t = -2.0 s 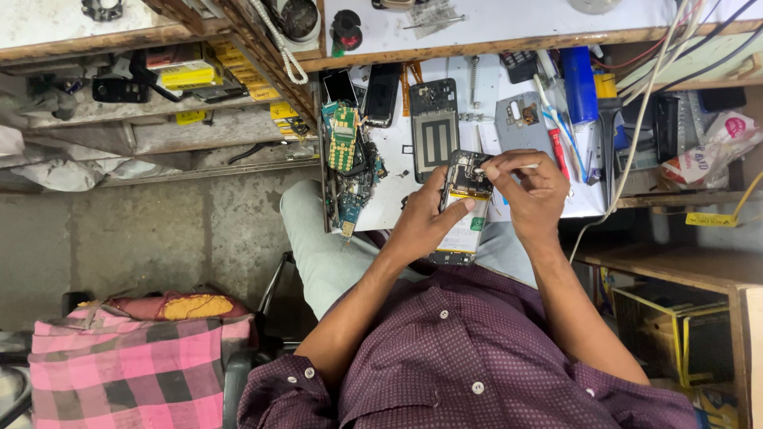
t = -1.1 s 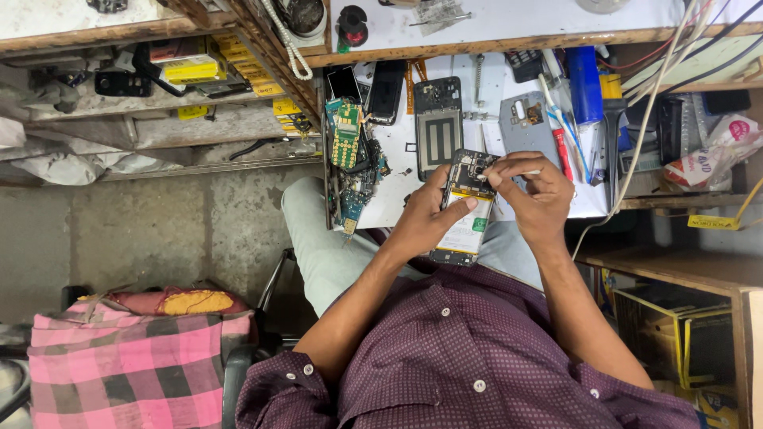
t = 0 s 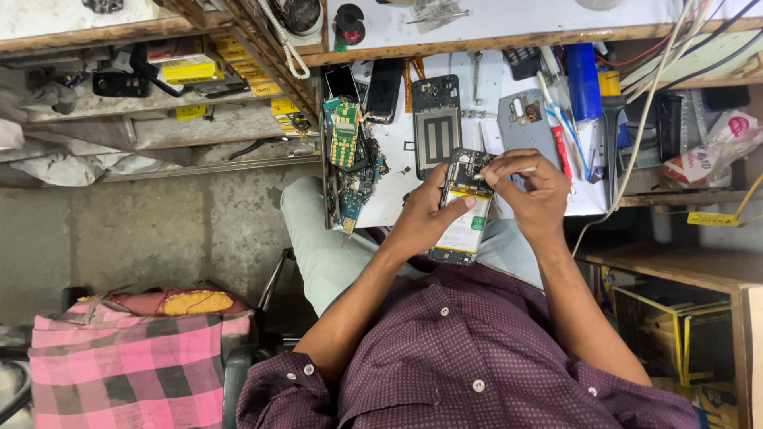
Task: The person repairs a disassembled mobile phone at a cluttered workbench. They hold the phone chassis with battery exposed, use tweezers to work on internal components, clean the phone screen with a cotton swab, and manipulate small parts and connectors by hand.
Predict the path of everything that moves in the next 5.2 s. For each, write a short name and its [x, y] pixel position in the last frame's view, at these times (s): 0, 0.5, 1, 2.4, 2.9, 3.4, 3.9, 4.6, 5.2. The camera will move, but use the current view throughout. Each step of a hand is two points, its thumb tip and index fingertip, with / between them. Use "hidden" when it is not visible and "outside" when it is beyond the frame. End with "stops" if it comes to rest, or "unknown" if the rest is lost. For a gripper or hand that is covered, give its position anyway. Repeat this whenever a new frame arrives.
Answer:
white cotton swab: [509, 172] [526, 162] [521, 164] [513, 166] [516, 166] [515, 167] [514, 166] [539, 155] [526, 159]
left hand: [474, 199]/[467, 171] [471, 196]/[463, 169] [473, 193]/[462, 164] [471, 192]/[461, 164] [471, 194]/[463, 168] [472, 193]/[463, 166] [473, 193]/[465, 167] [468, 196]/[457, 158] [467, 194]/[456, 157]
right hand: [490, 177]/[500, 172] [510, 166]/[523, 157] [509, 166]/[521, 161] [503, 167]/[512, 164] [505, 167]/[514, 166] [504, 166]/[513, 167] [504, 165]/[513, 163] [533, 156]/[553, 129] [523, 163]/[529, 148]

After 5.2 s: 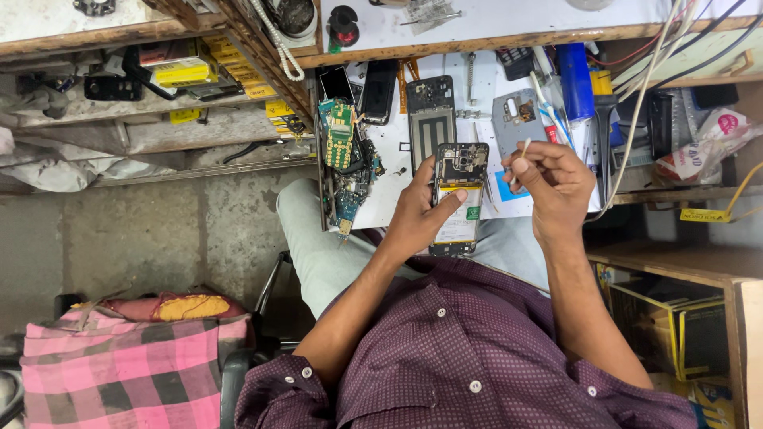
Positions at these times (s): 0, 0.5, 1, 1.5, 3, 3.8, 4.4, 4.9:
phone chassis with exposed battery: [458, 200] [459, 197] [460, 197] [462, 198] [459, 201] [328, 194] [341, 194] [359, 181]
white cotton swab: [521, 158] [506, 170] [500, 171] [485, 156] [511, 167] [407, 157] hidden hidden
left hand: [463, 194]/[452, 158] [465, 194]/[451, 155] [465, 197]/[450, 153] [469, 198]/[453, 153] [464, 203]/[451, 162] [330, 185]/[305, 156] [341, 185]/[321, 155] [359, 172]/[343, 144]
right hand: [518, 162]/[524, 148] [501, 166]/[503, 157] [495, 165]/[494, 156] [492, 159]/[491, 155] [501, 157]/[504, 152] [415, 176]/[403, 166] [427, 176]/[408, 168] [458, 134]/[459, 128]

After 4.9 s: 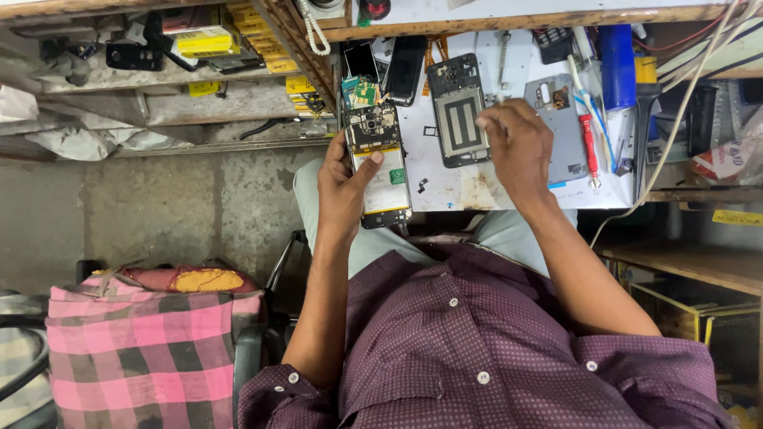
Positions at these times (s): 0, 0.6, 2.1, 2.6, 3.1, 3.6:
phone chassis with exposed battery: [379, 164] [384, 169] [440, 119] [443, 110] stops
white cotton swab: hidden [534, 92] hidden hidden [510, 113] hidden
tiny black phone component: hidden hidden [504, 147] [481, 128] [478, 127] [458, 119]
left hand: [379, 155]/[365, 126] [387, 159]/[374, 130] [434, 118]/[410, 101] [471, 130]/[478, 116] [467, 130]/[474, 125] [453, 124]/[456, 120]
right hand: [485, 120]/[486, 113] [512, 84]/[514, 81] [506, 154]/[507, 150] [490, 131]/[495, 123] [484, 129]/[484, 116] [492, 126]/[487, 115]

